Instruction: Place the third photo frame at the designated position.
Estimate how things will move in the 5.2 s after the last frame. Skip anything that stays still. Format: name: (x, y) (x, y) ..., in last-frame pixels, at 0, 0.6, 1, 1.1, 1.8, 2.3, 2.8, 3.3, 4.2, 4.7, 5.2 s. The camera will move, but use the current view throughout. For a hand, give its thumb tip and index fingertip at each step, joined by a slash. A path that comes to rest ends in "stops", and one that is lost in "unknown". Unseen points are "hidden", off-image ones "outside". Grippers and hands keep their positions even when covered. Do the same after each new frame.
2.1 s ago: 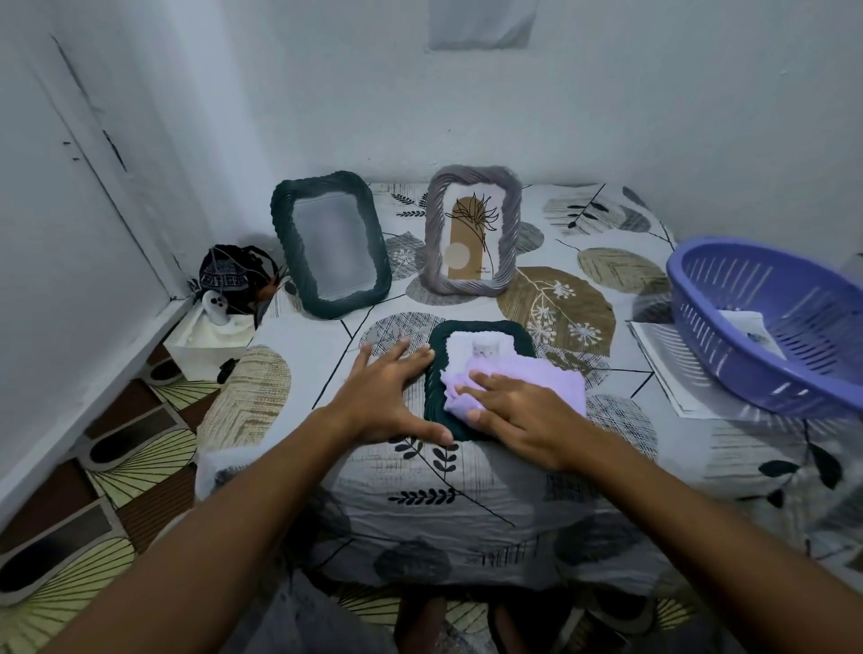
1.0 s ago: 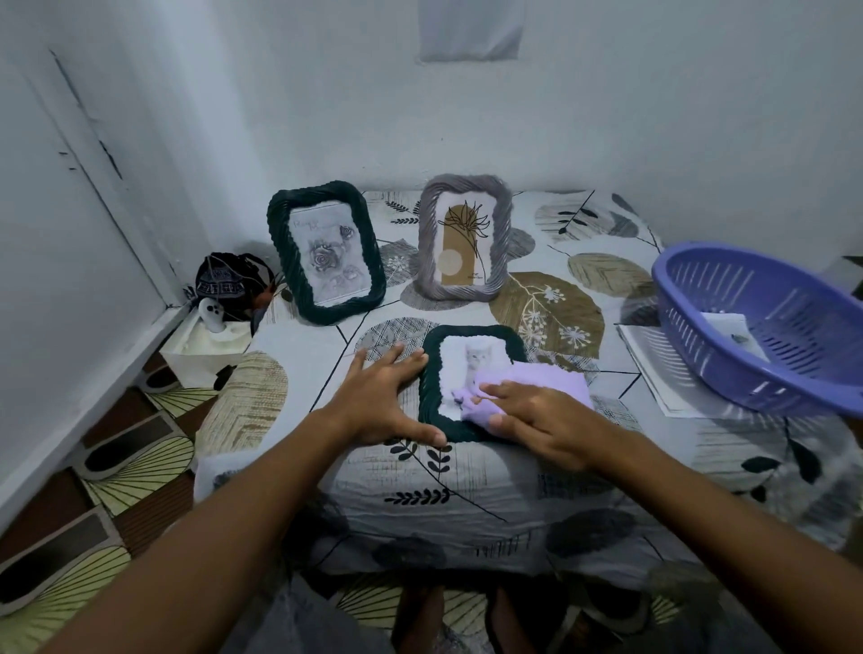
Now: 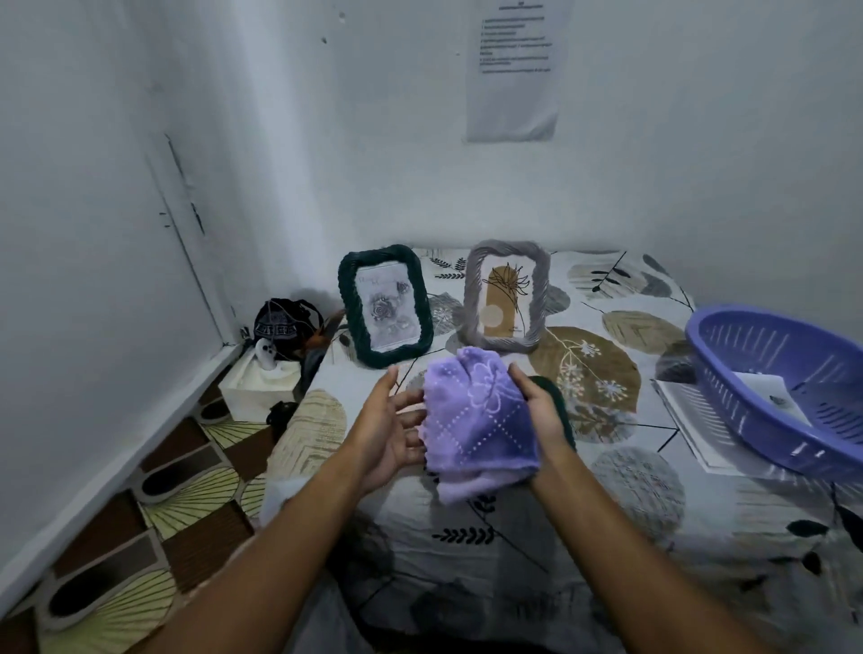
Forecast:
purple towel: (479, 422) (385, 428) (360, 432) (361, 434) (327, 432) stops
green photo frame with cat picture: (553, 402) (553, 402) (553, 402) (553, 402) (517, 422) (537, 396) (602, 319) (631, 297) (621, 306) stops
left hand: (401, 368)/(438, 398) (357, 411)/(346, 408) (330, 411)/(322, 399) (332, 414)/(324, 402) (476, 388)/(471, 391) (480, 386)/(474, 361) (546, 283)/(567, 304) (601, 234)/(609, 278) (600, 245)/(601, 286) (605, 250)/(585, 261) (636, 392)/(641, 391)
right hand: (503, 362)/(466, 374) (436, 366)/(400, 396) (387, 431)/(391, 424) (387, 433)/(395, 426) (554, 387)/(555, 413) (568, 396)/(565, 383) (634, 330)/(630, 311) (677, 245)/(655, 275) (653, 252)/(645, 267) (674, 237)/(668, 259) (723, 349)/(724, 359)

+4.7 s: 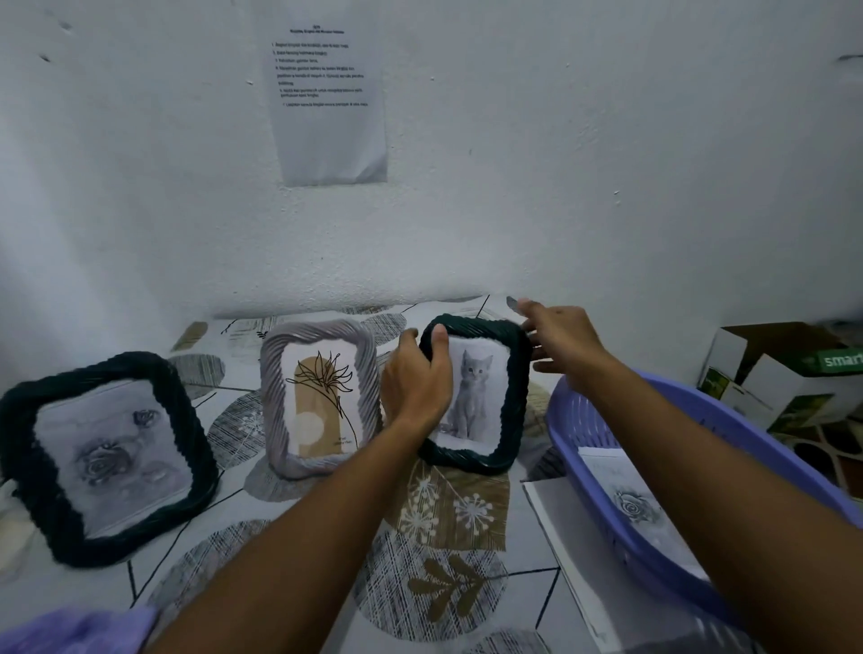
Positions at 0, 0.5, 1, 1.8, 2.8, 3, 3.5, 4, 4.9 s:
stack of rose picture prints: (593, 566) (593, 566) (593, 566) (604, 559) (413, 584) (392, 591) (381, 583) (554, 484) (656, 497)
left hand: (439, 324)/(424, 335) (498, 536)/(505, 533) (547, 520)/(550, 542) (584, 563)/(585, 551) (363, 626)/(363, 594) (325, 564)/(322, 554) (359, 554)/(372, 532) (497, 482)/(506, 471) (598, 502)/(579, 479)
right hand: (517, 299)/(518, 324) (594, 458)/(597, 473) (593, 516)/(603, 526) (598, 519)/(606, 530) (445, 574)/(443, 592) (410, 585)/(410, 596) (376, 578)/(361, 596) (594, 500)/(577, 461) (680, 501)/(689, 492)

